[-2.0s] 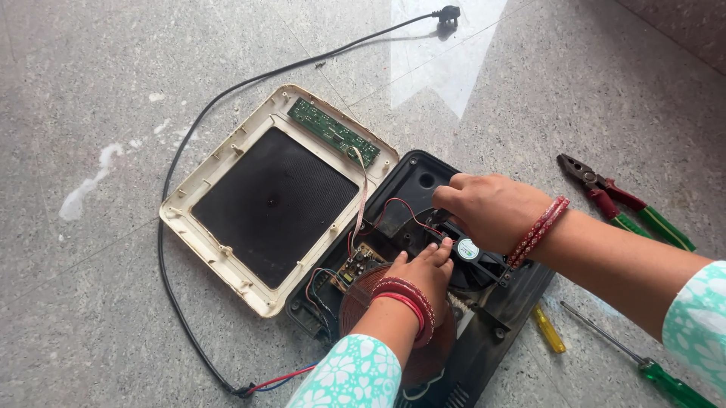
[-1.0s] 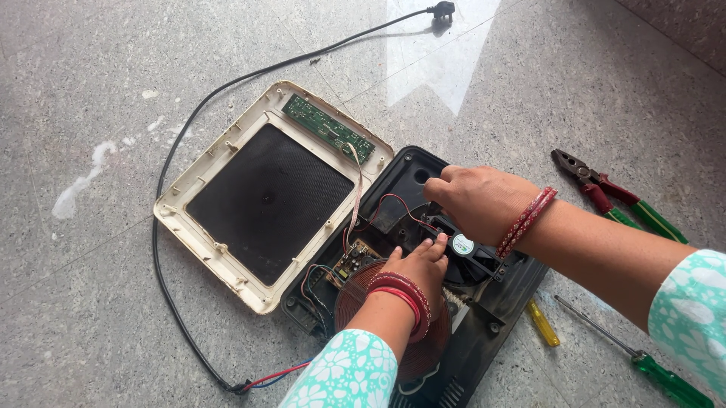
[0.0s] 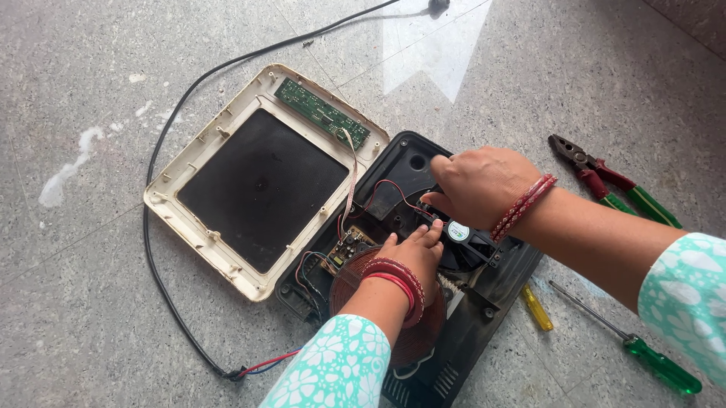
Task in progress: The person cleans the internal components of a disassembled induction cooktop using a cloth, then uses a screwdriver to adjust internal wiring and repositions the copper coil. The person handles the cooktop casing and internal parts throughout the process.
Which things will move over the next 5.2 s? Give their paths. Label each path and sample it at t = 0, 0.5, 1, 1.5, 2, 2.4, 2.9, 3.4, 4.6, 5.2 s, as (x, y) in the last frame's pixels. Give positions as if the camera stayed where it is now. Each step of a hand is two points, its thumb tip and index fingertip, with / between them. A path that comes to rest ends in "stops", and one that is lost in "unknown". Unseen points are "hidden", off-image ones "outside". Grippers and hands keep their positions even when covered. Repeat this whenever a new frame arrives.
right hand: (430, 202)/(455, 184) (427, 189)/(456, 172) (430, 190)/(455, 173) (435, 190)/(455, 174) (437, 183)/(454, 171) (442, 186)/(451, 177) (434, 191)/(442, 174) (422, 192)/(452, 175) (435, 201)/(453, 185) (439, 176)/(448, 176)

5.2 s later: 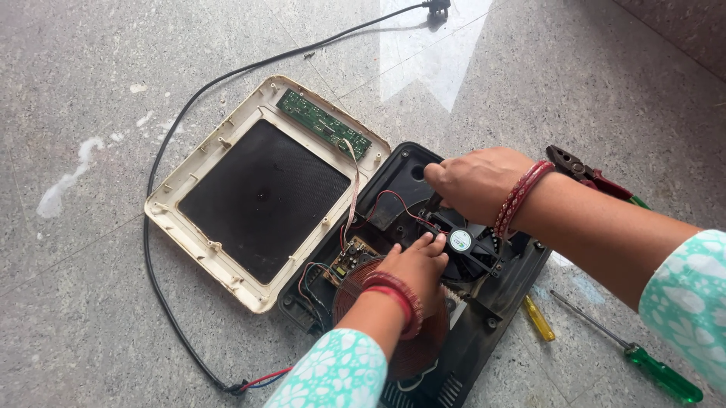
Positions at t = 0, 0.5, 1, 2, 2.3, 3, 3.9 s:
left hand: (441, 292)/(444, 256) (418, 261)/(420, 255) (424, 271)/(418, 241) (428, 272)/(417, 234) (427, 275)/(418, 242) (428, 272)/(416, 238) (427, 275)/(418, 233)
right hand: (446, 188)/(455, 188) (431, 208)/(458, 193) (434, 206)/(455, 192) (427, 201)/(462, 196) (451, 199)/(445, 184) (446, 199)/(445, 191) (443, 207)/(443, 198)

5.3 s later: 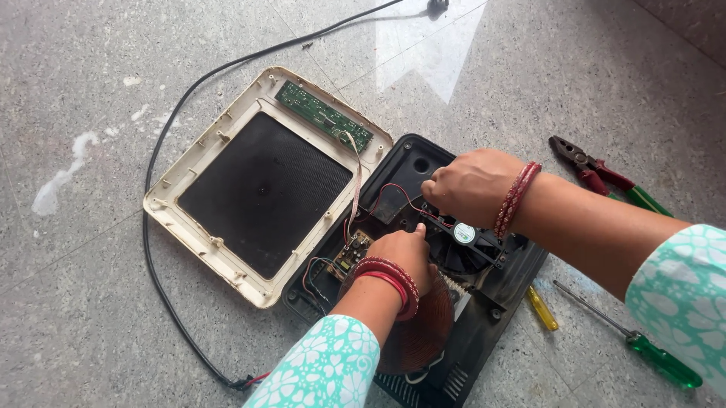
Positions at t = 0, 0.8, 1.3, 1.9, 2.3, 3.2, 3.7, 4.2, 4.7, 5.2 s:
left hand: (431, 269)/(418, 231) (433, 267)/(417, 233) (431, 267)/(418, 224) (435, 267)/(424, 225) (435, 265)/(426, 229) (433, 268)/(423, 230) (434, 267)/(423, 235) (432, 271)/(420, 227) (431, 272)/(420, 226) (443, 278)/(428, 257)
right hand: (440, 198)/(453, 196) (439, 210)/(448, 197) (432, 213)/(448, 199) (441, 212)/(442, 201) (459, 210)/(448, 202) (437, 210)/(451, 200) (453, 199)/(453, 194) (449, 204)/(447, 199) (436, 212)/(448, 202) (498, 224)/(490, 212)

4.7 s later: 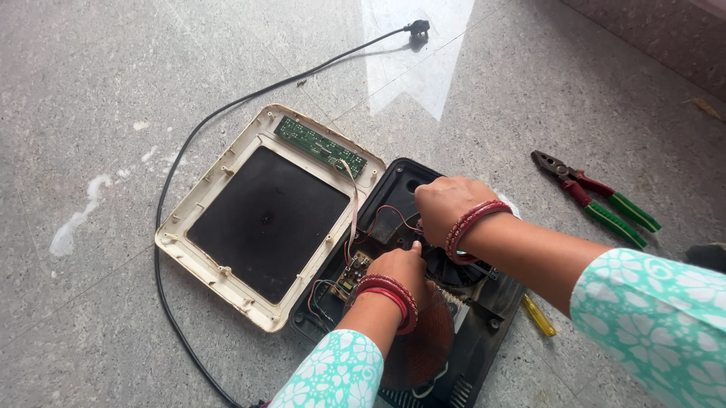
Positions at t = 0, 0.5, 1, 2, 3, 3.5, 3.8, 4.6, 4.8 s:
black-handled screwdriver: hidden hidden (526, 269) (522, 271) (578, 247) (589, 279) stops
left hand: (428, 287)/(414, 243) (439, 291)/(424, 273) (480, 324)/(481, 274) (479, 321)/(477, 278) (482, 323)/(486, 277) (431, 278)/(428, 245) (397, 280)/(394, 261) (356, 318)/(343, 311) (358, 316)/(346, 303)
right hand: (427, 228)/(438, 218) (485, 236)/(477, 225) (551, 291)/(537, 273) (539, 287)/(531, 271) (587, 266)/(589, 247) (616, 318)/(601, 283) (550, 298)/(545, 273) (477, 338)/(467, 307) (490, 390)/(487, 359)

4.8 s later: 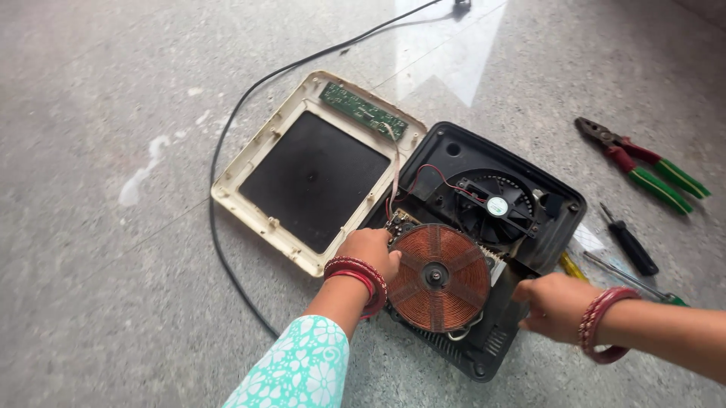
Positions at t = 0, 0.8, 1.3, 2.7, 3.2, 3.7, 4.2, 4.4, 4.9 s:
round copper induction coil: (436, 275) (427, 272) (421, 261) (447, 255) (449, 260) (442, 267) (443, 260) (441, 259) (446, 255)
left hand: (399, 253)/(386, 244) (388, 258)/(376, 259) (380, 249)/(367, 246) (389, 242)/(386, 238) (386, 250)/(392, 237) (378, 262)/(386, 245) (379, 247)/(382, 228) (384, 247)/(384, 231) (396, 241)/(394, 222)
right hand: (523, 326)/(519, 301) (473, 291)/(476, 302) (480, 269)/(475, 281) (498, 264)/(495, 277) (498, 275)/(498, 285) (492, 281)/(492, 290) stops

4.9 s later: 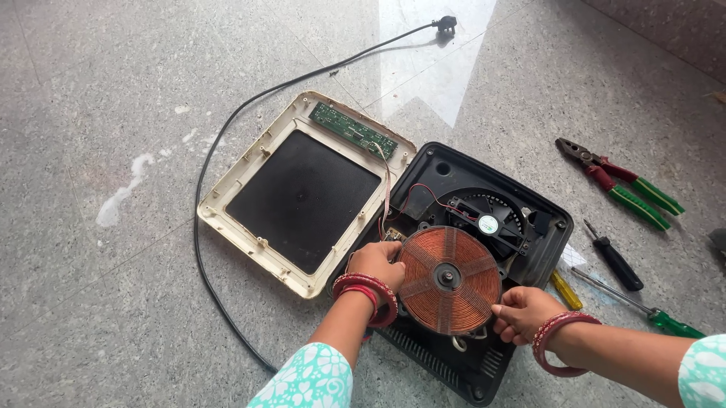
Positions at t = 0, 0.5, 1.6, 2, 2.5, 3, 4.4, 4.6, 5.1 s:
left hand: (402, 263)/(399, 244) (407, 257)/(405, 235) (404, 253)/(403, 231) (396, 249)/(399, 233) (398, 245)/(401, 231) (399, 247)/(403, 235) (403, 248)/(402, 232) stops
right hand: (494, 305)/(497, 315) (496, 305)/(496, 314) (492, 306)/(495, 316) (491, 304)/(495, 318) (489, 304)/(494, 319) (487, 304)/(493, 318) (487, 297)/(492, 310) (486, 296)/(493, 312) (488, 298)/(509, 302)

